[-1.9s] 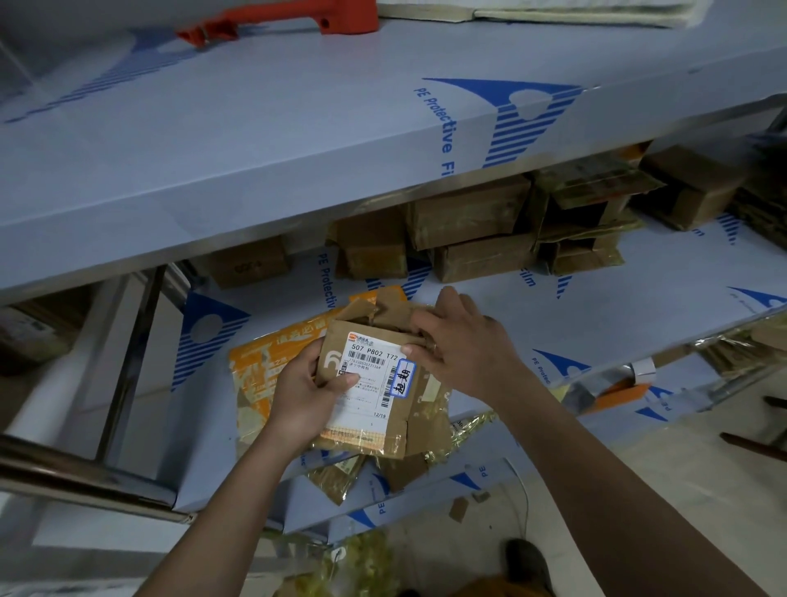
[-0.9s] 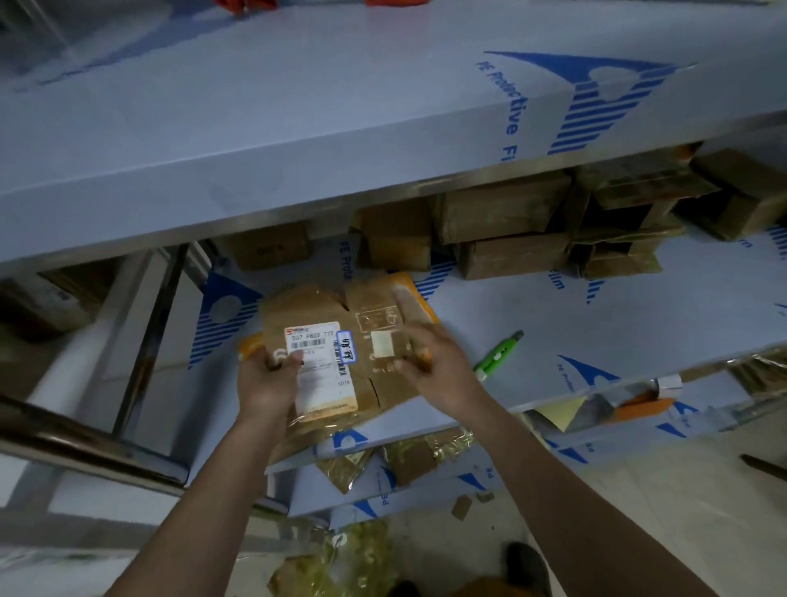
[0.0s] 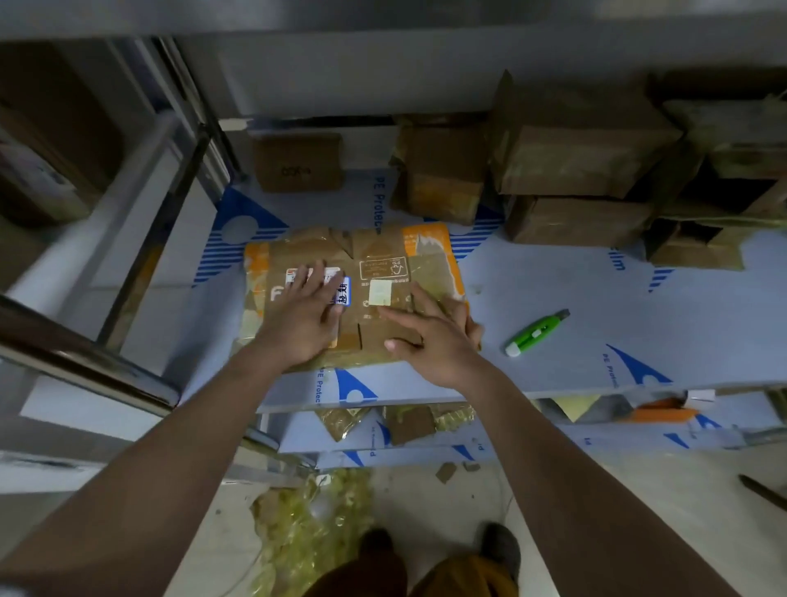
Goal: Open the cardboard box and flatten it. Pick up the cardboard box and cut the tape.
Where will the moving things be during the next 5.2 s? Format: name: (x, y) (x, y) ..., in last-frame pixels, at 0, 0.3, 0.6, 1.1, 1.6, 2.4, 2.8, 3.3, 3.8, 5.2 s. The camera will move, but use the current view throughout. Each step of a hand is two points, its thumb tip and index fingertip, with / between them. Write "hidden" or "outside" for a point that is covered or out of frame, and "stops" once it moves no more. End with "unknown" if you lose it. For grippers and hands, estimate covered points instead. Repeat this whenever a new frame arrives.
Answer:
brown cardboard box with white label and blue sticker: (344, 295) (344, 296) (336, 296) (312, 293) stops
small cardboard box with yellow tape: (441, 170) (441, 170) (441, 170) (442, 179) (431, 172) (408, 262) (421, 300) (440, 307) (446, 309) (437, 310)
green utility knife: (536, 332) (536, 332) (536, 332) (536, 332) (536, 332) (536, 332) (536, 332) (530, 338) (555, 274) (487, 313)
left hand: (344, 303)/(340, 260) (368, 318)/(338, 265) (359, 320)/(329, 267) (399, 167)/(386, 169) (399, 162)/(410, 157) (350, 303)/(377, 304) (354, 297)/(355, 329) (419, 261)/(391, 236) (423, 268)/(395, 254) (420, 262)/(391, 247)
right hand: (384, 337)/(375, 306) (387, 334)/(376, 303) (377, 339)/(372, 308) (440, 222)/(476, 182) (434, 228)/(463, 178) (435, 305)/(475, 218) (430, 339)/(454, 247) (547, 329)/(527, 294) (545, 266)/(564, 267) (464, 314)/(470, 320)

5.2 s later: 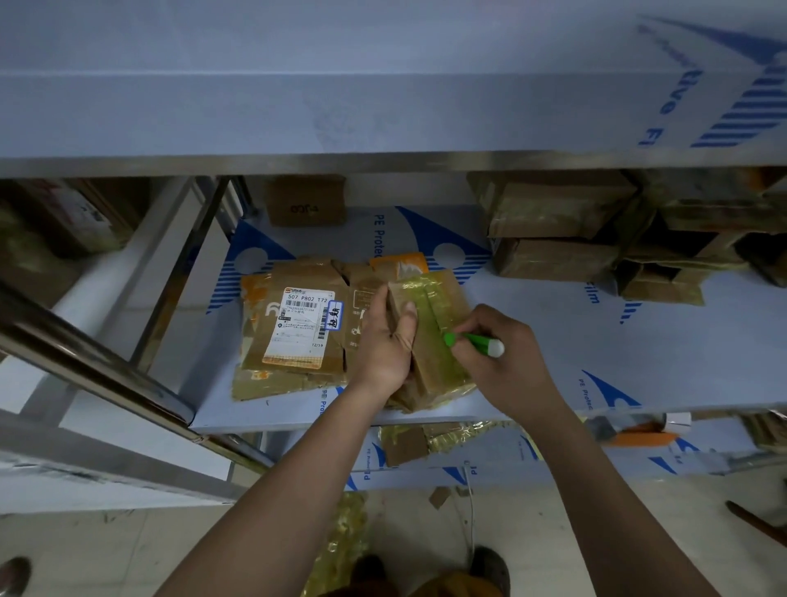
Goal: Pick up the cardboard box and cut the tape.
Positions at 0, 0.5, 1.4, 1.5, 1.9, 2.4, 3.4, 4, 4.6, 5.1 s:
small cardboard box with yellow tape: (430, 338) (440, 339) (467, 344) (468, 344) (470, 343) (469, 343) (469, 345) (469, 345) (470, 347) (494, 332)
green utility knife: (473, 342) (521, 400) (567, 365) (565, 362) (561, 356) (560, 357) (558, 389) (557, 384) (569, 404) (580, 367)
left hand: (416, 296)/(391, 281) (420, 296)/(395, 284) (489, 335)/(475, 288) (493, 342)/(475, 288) (492, 346)/(475, 286) (490, 347)/(474, 287) (486, 353)/(477, 288) (488, 347)/(477, 284) (495, 348)/(484, 287) (483, 302)/(455, 272)
right hand: (454, 342)/(459, 348) (499, 392)/(501, 401) (552, 348)/(549, 342) (548, 344)/(546, 339) (542, 337)/(541, 337) (540, 337)/(542, 347) (540, 364)/(542, 378) (538, 360)/(542, 370) (550, 380)/(555, 391) (565, 342)/(567, 348)

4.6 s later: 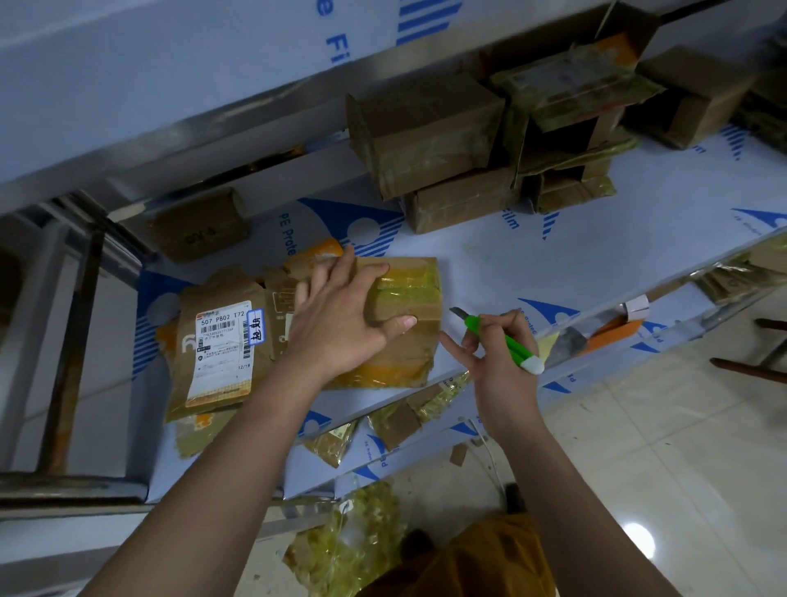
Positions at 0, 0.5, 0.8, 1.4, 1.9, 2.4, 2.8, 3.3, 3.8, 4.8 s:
small cardboard box with yellow tape: (391, 320) (408, 296) (421, 293) (441, 285) (454, 284) (457, 281) (456, 281) (457, 284) (455, 284) (436, 288)
green utility knife: (498, 341) (492, 303) (508, 304) (549, 281) (545, 298) (538, 285) (548, 299) (545, 314) (548, 324) (502, 281)
left hand: (412, 312)/(386, 255) (388, 270)/(356, 249) (407, 304)/(371, 242) (452, 322)/(418, 291) (473, 301)/(446, 239) (463, 293)/(446, 234) (460, 295)/(446, 234) (461, 298)/(448, 235) (465, 296)/(448, 237) (447, 290)/(362, 248)
right hand: (477, 324)/(481, 334) (474, 282)/(476, 288) (503, 282)/(502, 286) (534, 263)/(533, 270) (526, 278)/(525, 289) (515, 272)/(517, 281) (522, 283)/(525, 296) (517, 297)/(523, 308) (516, 306)/(525, 321) (497, 251)/(491, 224)

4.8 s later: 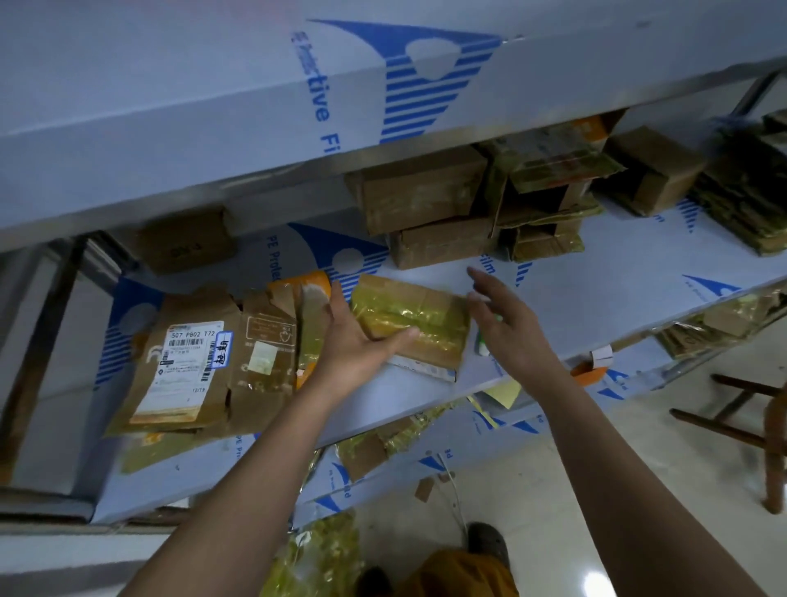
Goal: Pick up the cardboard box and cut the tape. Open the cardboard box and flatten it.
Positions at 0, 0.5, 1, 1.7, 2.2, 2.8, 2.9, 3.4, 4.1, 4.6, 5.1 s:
small cardboard box with yellow tape: (411, 325) (358, 303) (317, 337) (333, 327) (350, 314) (349, 326) (344, 327) (345, 330) (328, 336) (321, 310) (347, 304)
left hand: (420, 328)/(344, 280) (339, 303)/(306, 255) (305, 338)/(279, 313) (307, 334)/(286, 311) (326, 324)/(307, 281) (306, 367)/(294, 326) (303, 367)/(293, 332) (328, 316)/(281, 300) (258, 313)/(275, 317) (246, 315)/(260, 322) (279, 315)/(260, 250)
right hand: (470, 295)/(466, 269) (365, 323)/(386, 271) (336, 339)/(346, 299) (385, 313)/(386, 326) (409, 306)/(396, 317) (409, 287)/(419, 282) (404, 287)/(403, 284) (391, 303)/(392, 297) (352, 337)/(393, 273) (412, 306)/(395, 288) (425, 306)/(414, 281)

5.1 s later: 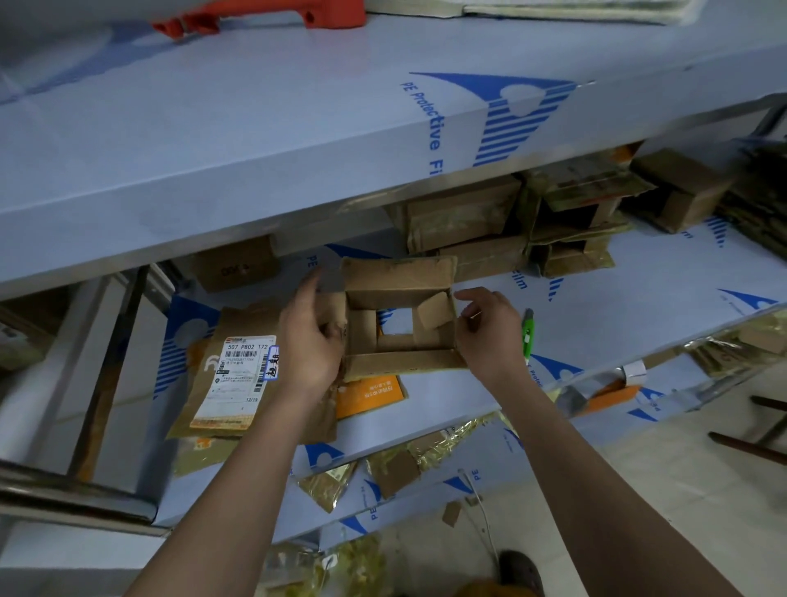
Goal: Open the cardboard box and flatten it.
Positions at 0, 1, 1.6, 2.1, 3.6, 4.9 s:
small cardboard box with yellow tape: (393, 316) (394, 336) (394, 374) (380, 379) (439, 364) (385, 338)
left hand: (332, 326)/(317, 266) (329, 338)/(315, 278) (373, 375)/(351, 366) (338, 379)/(337, 344) (381, 354)/(385, 305) (358, 338)/(333, 324)
right hand: (467, 318)/(456, 295) (453, 322)/(457, 293) (469, 369)/(463, 359) (440, 381)/(453, 306) (482, 361)/(468, 321) (471, 339)/(471, 303)

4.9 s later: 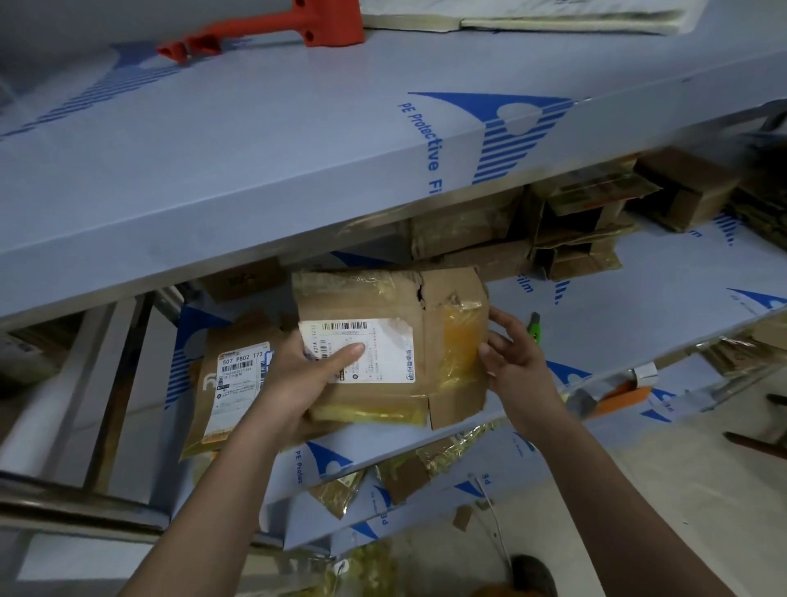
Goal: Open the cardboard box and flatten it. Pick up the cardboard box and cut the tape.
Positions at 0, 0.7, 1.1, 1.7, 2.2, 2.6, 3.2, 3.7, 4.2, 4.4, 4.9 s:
small cardboard box with yellow tape: (391, 347) (290, 379) (282, 383) (279, 387) (295, 374) (293, 369) (283, 374) (252, 369) stops
small brown box with black lettering: (243, 279) (243, 279) (243, 279) (243, 279) (243, 279) (240, 279) (263, 284) (364, 334) (424, 401) (429, 403) (437, 394)
left hand: (364, 348)/(339, 333) (251, 383)/(227, 370) (256, 401)/(232, 377) (288, 395)/(247, 366) (241, 333)/(227, 326) (241, 321)/(229, 315) (243, 329)/(235, 322) (336, 357)/(303, 309) (406, 361)/(386, 356) (410, 365)/(394, 359) (419, 364)/(392, 358)
right hand: (477, 346)/(476, 310) (342, 358)/(346, 333) (325, 380)/(336, 341) (320, 380)/(325, 347) (287, 293)/(281, 265) (256, 275)/(266, 238) (290, 284)/(294, 256) (400, 354)/(419, 326) (464, 400)/(481, 401) (505, 377)/(511, 376) (536, 353)/(542, 360)

